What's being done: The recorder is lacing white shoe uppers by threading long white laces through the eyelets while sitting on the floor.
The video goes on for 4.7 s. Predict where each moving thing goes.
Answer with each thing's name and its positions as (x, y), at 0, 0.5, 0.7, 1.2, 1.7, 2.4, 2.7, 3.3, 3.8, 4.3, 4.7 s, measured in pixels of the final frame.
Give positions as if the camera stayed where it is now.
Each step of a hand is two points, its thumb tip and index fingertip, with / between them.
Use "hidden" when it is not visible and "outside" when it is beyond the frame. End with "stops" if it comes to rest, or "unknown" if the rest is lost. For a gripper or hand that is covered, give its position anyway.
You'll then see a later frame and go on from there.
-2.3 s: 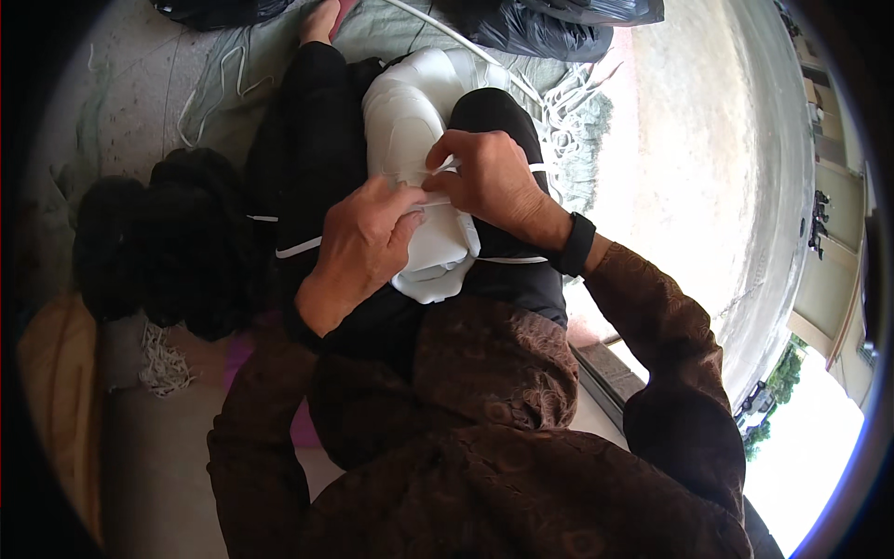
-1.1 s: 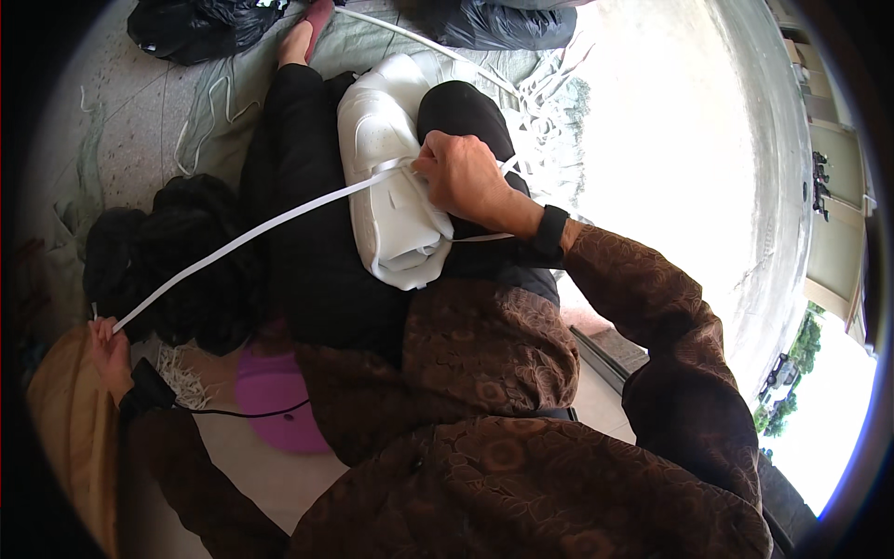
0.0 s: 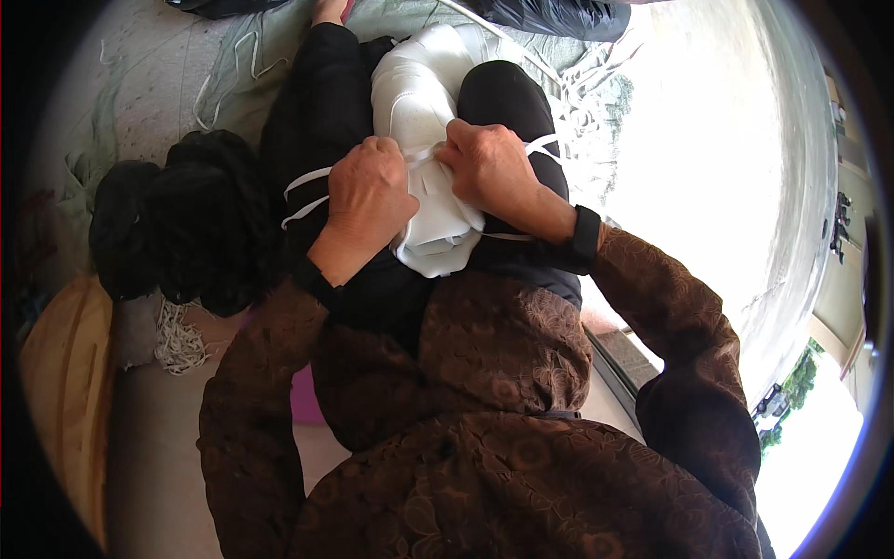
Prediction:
white shoe upper: (423, 170) (425, 164) (423, 168) (416, 154) (415, 154) (415, 181) (430, 179) (434, 164) (423, 167) stops
white shoelace: (422, 157) (419, 157) (412, 162) (415, 160) (398, 162) (407, 176) (436, 176) (463, 162) (437, 161) (440, 170) (428, 170)
left hand: (394, 171)/(394, 163) (370, 184)/(376, 144) (381, 188)/(382, 144) (386, 184)/(374, 143) (388, 185)/(372, 138) (449, 297)/(446, 255) (449, 246)/(432, 239) (437, 206)/(424, 192) (431, 231)/(432, 228) (396, 220)/(378, 221) (362, 210)/(335, 226)
right hand: (438, 156)/(456, 151) (467, 177)/(460, 151) (468, 172)/(460, 154) (429, 237)/(410, 220) (413, 184)/(423, 174) (385, 361)/(391, 350) (502, 103)/(501, 115) (738, 183)/(732, 190) (453, 155)/(446, 140) (453, 139)/(468, 136) (442, 145)/(451, 161)

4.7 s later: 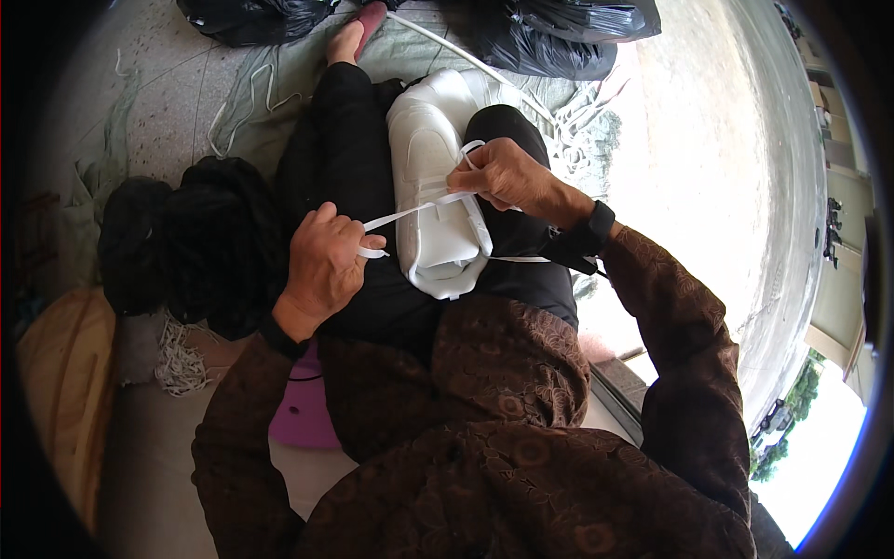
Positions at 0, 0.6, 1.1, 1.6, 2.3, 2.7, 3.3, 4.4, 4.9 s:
white shoelace: (439, 201) (438, 203) (424, 198) (433, 193) (439, 188) (432, 209) (426, 196) (426, 187) (420, 201)
left hand: (379, 236)/(354, 249) (371, 242)/(352, 255) (179, 289)/(180, 294) (228, 311)/(223, 319) (436, 228)/(437, 206) (416, 257)/(416, 236) (372, 206)/(359, 218) (396, 220)/(397, 218) (400, 208)/(384, 200)
right hand: (451, 179)/(458, 193) (467, 185)/(467, 177) (447, 186)/(456, 193) (522, 157)/(534, 168) (459, 177)/(463, 170) (451, 194)/(454, 181) (469, 198)/(472, 184) (461, 210)/(456, 200) (470, 210)/(461, 193)

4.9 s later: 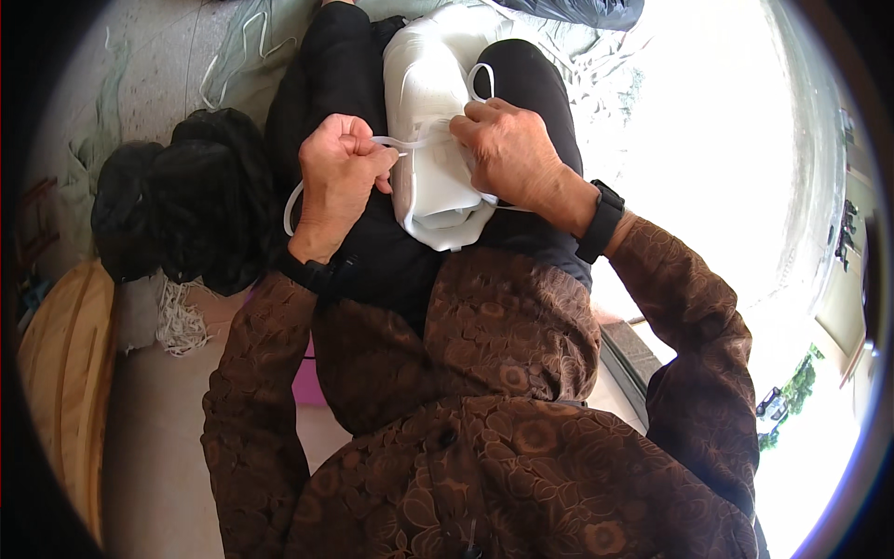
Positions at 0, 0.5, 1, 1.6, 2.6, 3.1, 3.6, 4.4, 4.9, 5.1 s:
white shoe upper: (433, 143) (436, 140) (436, 142) (430, 139) (425, 132) (421, 129) (411, 139) (432, 142) (418, 128) (442, 137)
white shoelace: (416, 143) (427, 137) (436, 138) (409, 134) (415, 135) (403, 130) (406, 145) (409, 162) (402, 157) (440, 138)
left hand: (393, 150)/(375, 141) (401, 151)/(384, 124) (398, 179)/(413, 143) (433, 255)/(434, 225) (407, 189)/(422, 222) (408, 190)/(428, 215) (381, 204)/(400, 212) (191, 326)/(199, 340) (408, 217)/(376, 129) (410, 194)/(395, 118)
right hand: (475, 154)/(465, 134) (479, 154)/(479, 136) (488, 153)/(489, 131) (477, 151)/(473, 146) (469, 158)/(470, 154) (453, 166)/(436, 147) (429, 169)/(412, 150) (490, 163)/(470, 142) (425, 156)/(412, 121) (507, 116)/(498, 83)

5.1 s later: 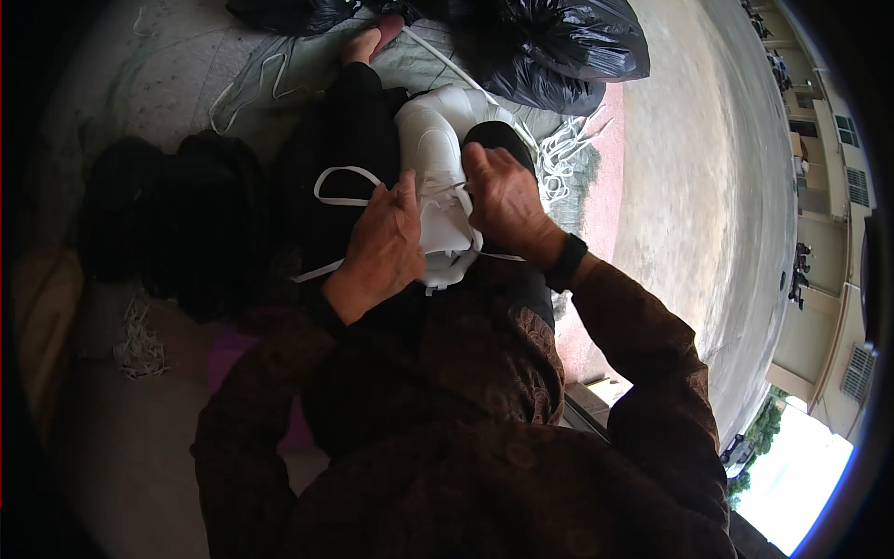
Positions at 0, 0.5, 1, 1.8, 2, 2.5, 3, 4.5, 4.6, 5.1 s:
left hand: (407, 237)/(408, 170) (398, 235)/(396, 218) (334, 203)/(354, 186) (410, 195)/(412, 193) (424, 203)/(423, 201) (431, 212)/(419, 176) (368, 200)/(362, 168) (288, 259)/(284, 268) (213, 253)/(213, 266) (319, 224)/(317, 191)
right hand: (491, 181)/(490, 153) (492, 212)/(500, 188) (490, 246)/(491, 240) (441, 237)/(436, 248) (441, 236)/(437, 249) (443, 275)/(443, 276) (586, 122)/(598, 134) (506, 206)/(505, 177) (504, 214)/(510, 195) (462, 209)/(469, 194)

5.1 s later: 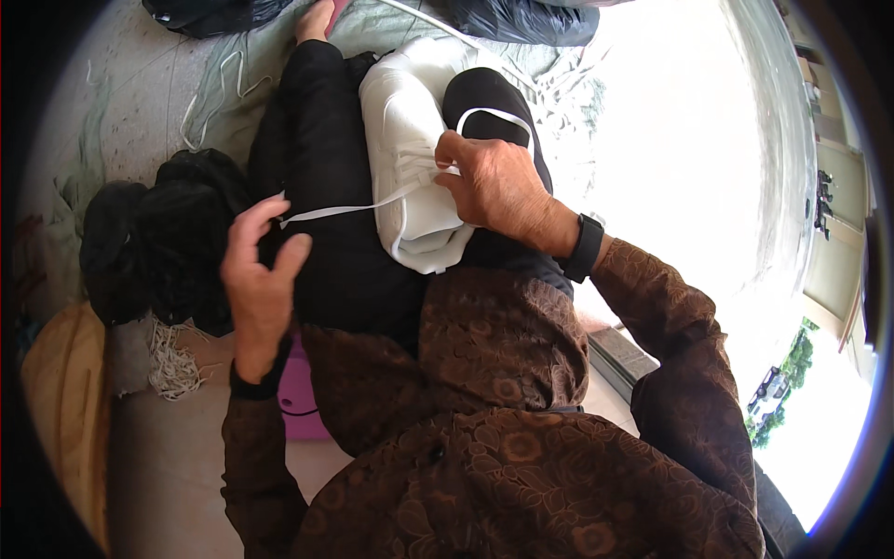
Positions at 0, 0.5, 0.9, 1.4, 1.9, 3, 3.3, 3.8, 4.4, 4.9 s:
white shoelace: (415, 182) (423, 171) (422, 174) (417, 179) (408, 182) (406, 183) (410, 174) (415, 174) (403, 177) (400, 160)
left hand: (288, 238)/(277, 205) (408, 224)/(406, 188) (412, 222)/(411, 186) (329, 233)/(324, 246) (110, 241)/(109, 237) (372, 194)/(371, 199) (380, 189)/(375, 187) (375, 206)/(363, 183) (381, 219)/(360, 181) (380, 220)/(363, 190)
right hand: (444, 181)/(450, 162) (496, 163)/(503, 147) (445, 172)/(447, 156) (465, 181)/(474, 170) (461, 182)/(458, 172) (442, 180)/(451, 176) (438, 183)/(449, 172) (463, 185)/(461, 172) (461, 189)/(454, 182) (407, 208)/(408, 193)

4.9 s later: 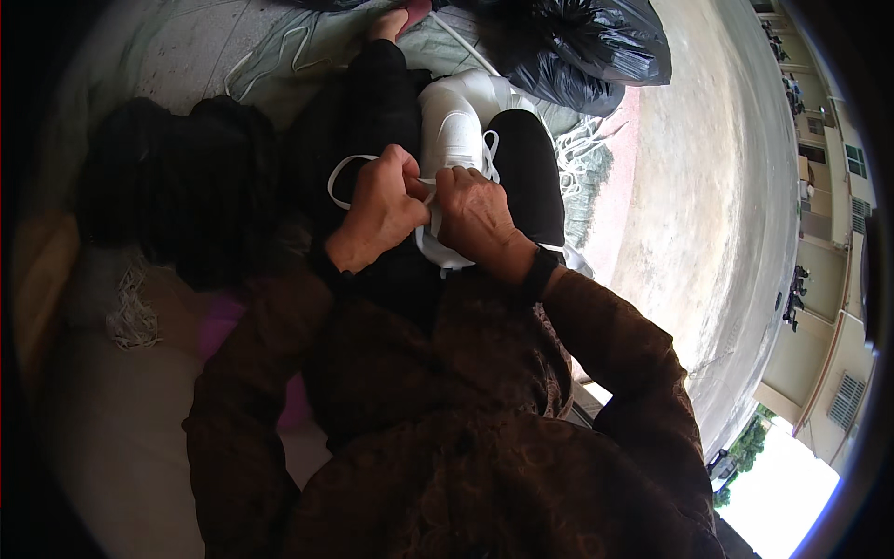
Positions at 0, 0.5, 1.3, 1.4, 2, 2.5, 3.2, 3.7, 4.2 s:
white shoe upper: (451, 165) (459, 180) stops
white shoelace: (453, 165) (467, 186) (455, 192) (466, 191) (459, 192) (459, 187) (461, 195) (460, 195) (454, 187)
left hand: (420, 209)/(414, 179) (445, 230)/(438, 226) (299, 219)/(300, 205) (342, 185)/(340, 150) (260, 208)/(256, 201) (443, 193)/(422, 192) (164, 194)/(178, 217) (367, 241)/(376, 237) (414, 202)/(413, 196)
right hand: (444, 207)/(449, 195) (553, 161)/(544, 172) (626, 173)/(619, 184) (582, 180)/(584, 188) (493, 199)/(499, 202) (472, 206)/(490, 201) (486, 218)/(484, 204) (447, 263)/(447, 257) (449, 222)/(453, 219)

